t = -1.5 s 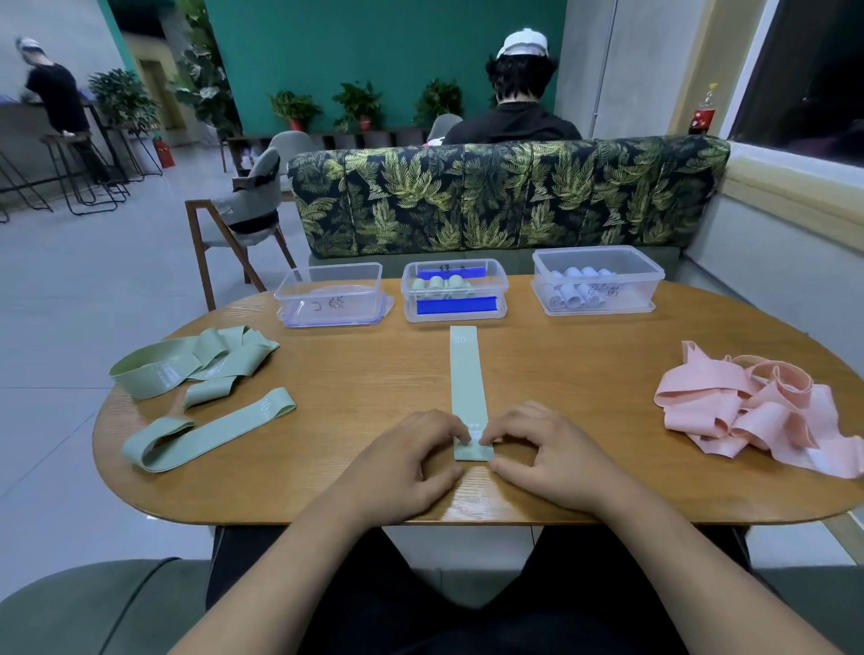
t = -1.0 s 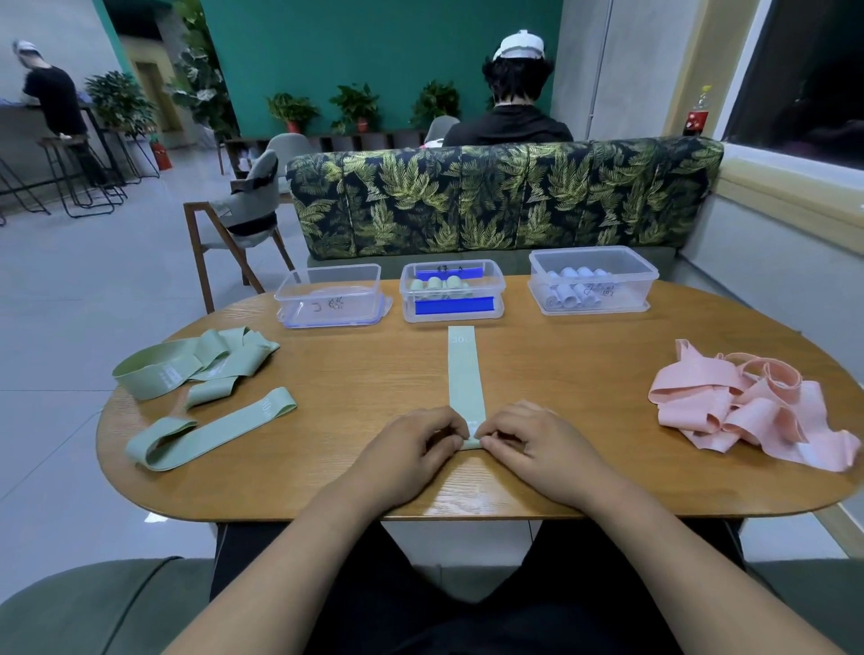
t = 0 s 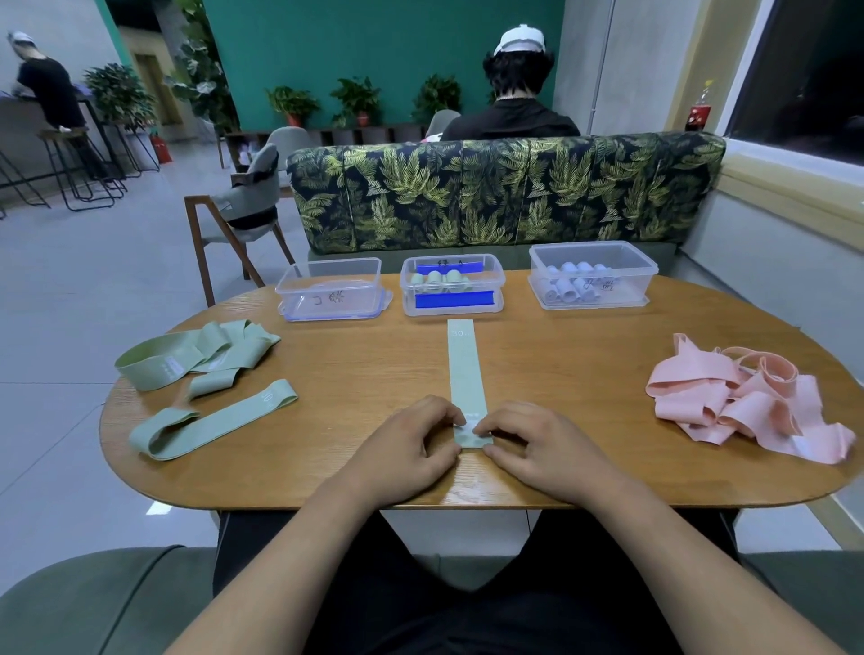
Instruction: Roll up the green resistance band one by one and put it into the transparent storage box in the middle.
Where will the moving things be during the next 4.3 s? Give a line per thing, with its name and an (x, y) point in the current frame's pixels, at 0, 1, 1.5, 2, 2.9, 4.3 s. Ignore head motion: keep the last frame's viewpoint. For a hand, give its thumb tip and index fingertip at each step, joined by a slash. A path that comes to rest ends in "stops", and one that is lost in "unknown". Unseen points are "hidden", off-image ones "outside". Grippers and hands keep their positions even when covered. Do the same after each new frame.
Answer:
left hand: (456, 444)/(463, 426) (460, 444)/(466, 439) (464, 435)/(463, 433) (465, 431)/(465, 431) (468, 442)/(463, 438) (457, 421)/(457, 417)

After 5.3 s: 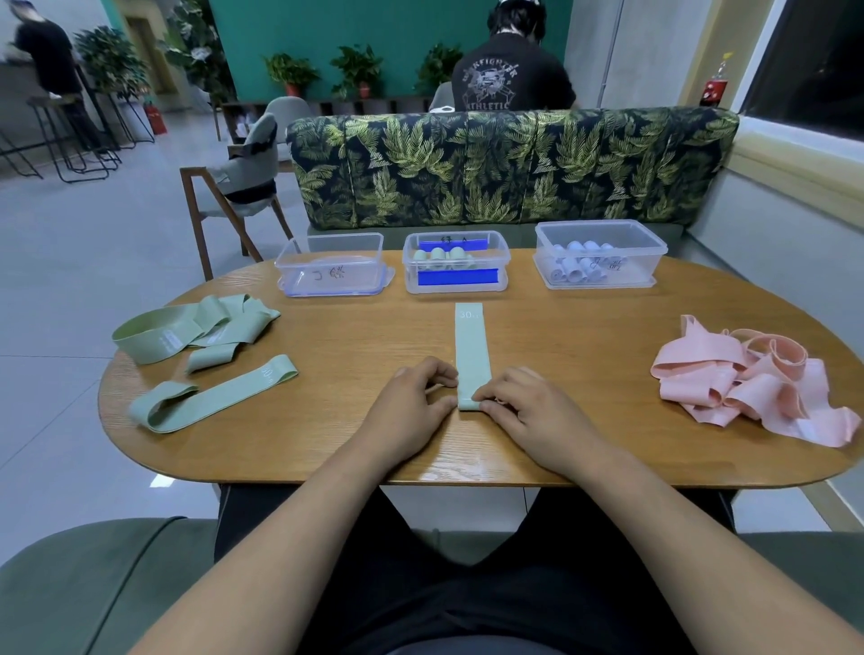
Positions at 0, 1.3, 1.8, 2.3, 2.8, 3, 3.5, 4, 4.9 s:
green resistance band: (473, 357) (475, 351) (476, 346) (477, 345) (477, 347) (473, 347) (473, 344) (471, 335) (471, 332)
left hand: (452, 400)/(456, 380) (463, 396)/(471, 388) (457, 374)/(476, 358) (461, 361)/(475, 362) (469, 333)/(454, 341) (461, 333)/(452, 340) (461, 333)/(473, 336) (451, 326)/(465, 330) (462, 341)/(481, 342)
right hand: (484, 403)/(475, 400) (493, 402)/(481, 396) (483, 390)/(478, 380) (485, 381)/(477, 376) (487, 380)/(477, 374) (487, 380)/(476, 374) (488, 375)/(475, 381) (478, 372)/(469, 357) (479, 363)/(470, 352)

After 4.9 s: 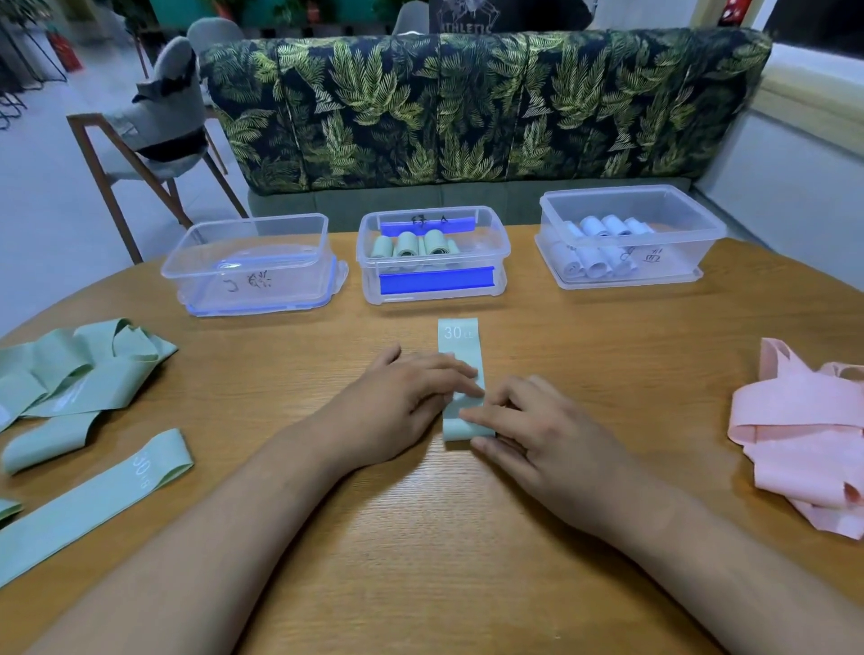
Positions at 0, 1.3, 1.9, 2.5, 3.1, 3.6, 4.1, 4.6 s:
green resistance band: (463, 380) (462, 362) (461, 354) (459, 342) (459, 331) (460, 321) (461, 302) (467, 292)
left hand: (449, 390)/(477, 390) (460, 410)/(447, 386) (455, 386)/(448, 378) (442, 378)/(446, 351) (436, 362)/(445, 327) (452, 343)/(450, 314) (455, 313)/(451, 283) (452, 321)/(458, 276)
right hand: (478, 439)/(463, 416) (483, 417)/(490, 397) (483, 383)/(477, 379) (490, 385)/(474, 359) (488, 366)/(471, 349) (476, 346)/(466, 317) (473, 319)/(464, 288) (480, 293)/(469, 291)

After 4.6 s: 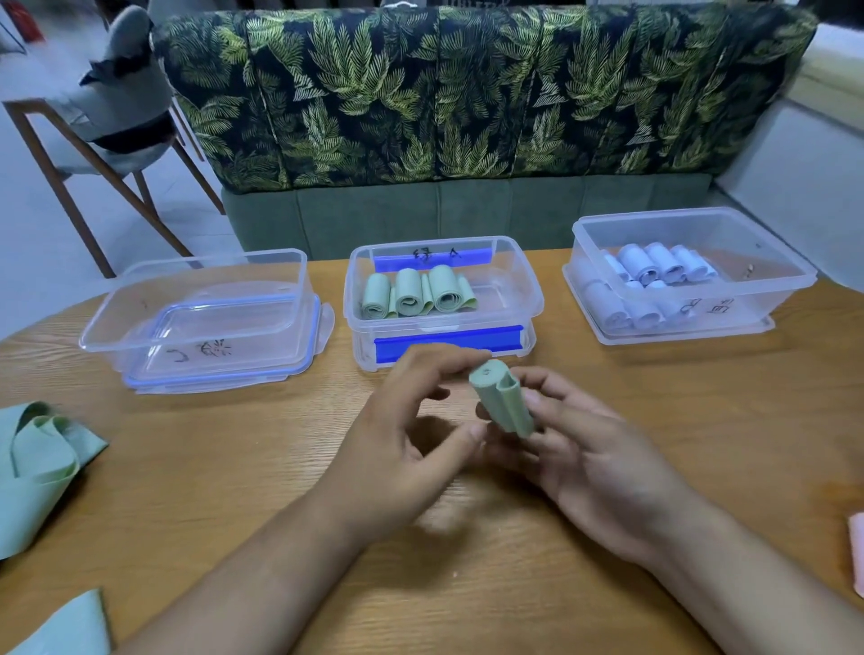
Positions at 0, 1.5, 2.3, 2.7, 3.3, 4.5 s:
green resistance band: (501, 397) (489, 275) (474, 286) (483, 286) stops
green resistance band: (65, 632) (65, 632) (65, 632) (65, 632) (65, 632) (472, 518)
left hand: (477, 425)/(484, 362) (419, 386)/(402, 324) (413, 386)/(402, 327) (413, 388)/(403, 327) (164, 556)/(168, 522) (455, 590)/(450, 542)
right hand: (519, 398)/(499, 380) (504, 278)/(502, 264) (497, 265)/(493, 270) (504, 241)/(504, 266) (273, 416)/(288, 427) (636, 469)/(622, 483)

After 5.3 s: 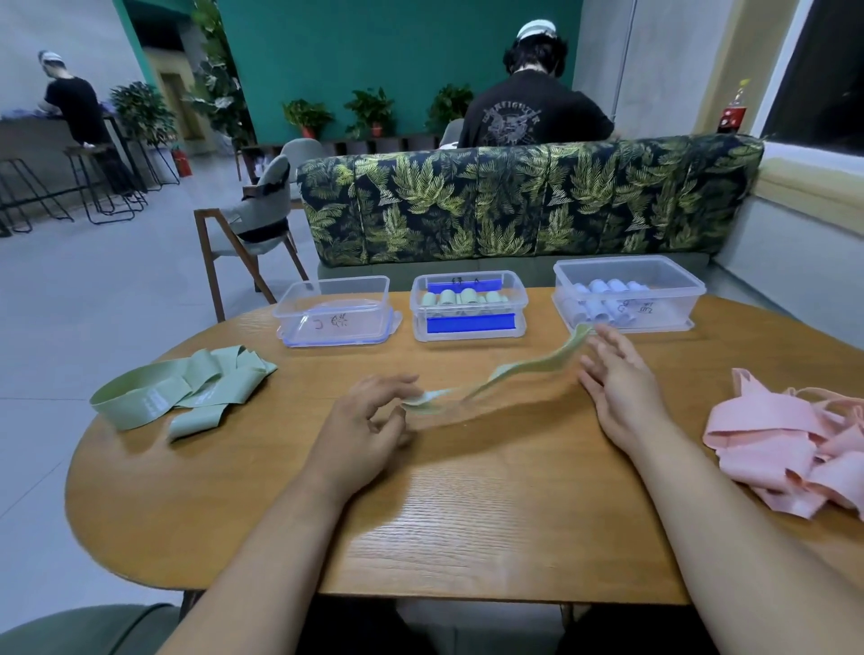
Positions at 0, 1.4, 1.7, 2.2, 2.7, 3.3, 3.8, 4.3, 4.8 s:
green resistance band: (499, 371) (533, 438) (519, 432) (516, 421) (523, 427) (531, 422) (538, 428) (541, 428) (548, 434)
left hand: (396, 415)/(421, 395) (475, 463)/(489, 440) (474, 458)/(488, 436) (481, 388)/(485, 375) (495, 374)/(490, 348) (509, 399)/(511, 376) (506, 402)/(505, 368) (509, 447)/(508, 413) (560, 528)/(553, 493)
right hand: (601, 345)/(596, 326) (548, 363)/(537, 346) (543, 348)/(542, 334) (540, 383)/(523, 379) (550, 381)/(535, 368) (561, 388)/(546, 371) (566, 413)/(547, 389) (597, 468)/(577, 437) (609, 506)/(564, 476)

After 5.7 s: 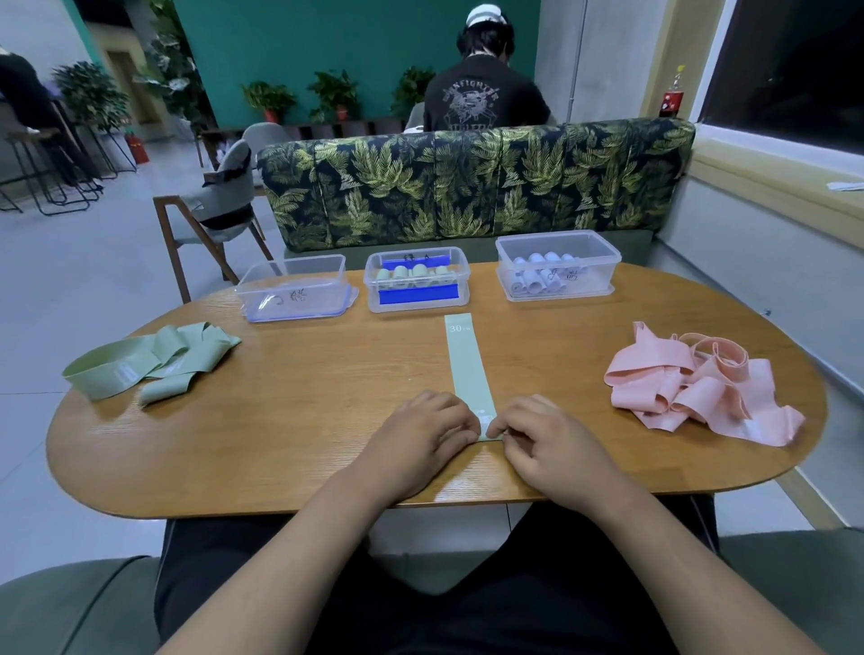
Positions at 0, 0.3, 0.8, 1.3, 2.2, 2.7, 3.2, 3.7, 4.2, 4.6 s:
green resistance band: (468, 375) (469, 375) (468, 375) (466, 370) (467, 366) (468, 364) (467, 360) stops
left hand: (475, 431)/(475, 433) (481, 440)/(476, 429) (478, 436)/(473, 432) (478, 423)/(477, 418) (458, 418)/(467, 399) (456, 421)/(472, 409) (451, 404)/(468, 392) (433, 344)/(446, 333) (469, 348)/(461, 330) (469, 348)/(460, 330)
right hand: (511, 438)/(494, 438) (501, 439)/(491, 436) (494, 432)/(488, 431) (492, 429)/(482, 421) (499, 424)/(481, 407) (517, 420)/(492, 408) (500, 407)/(487, 390) (504, 424)/(473, 403) (501, 417)/(472, 397) (486, 397)/(468, 374)

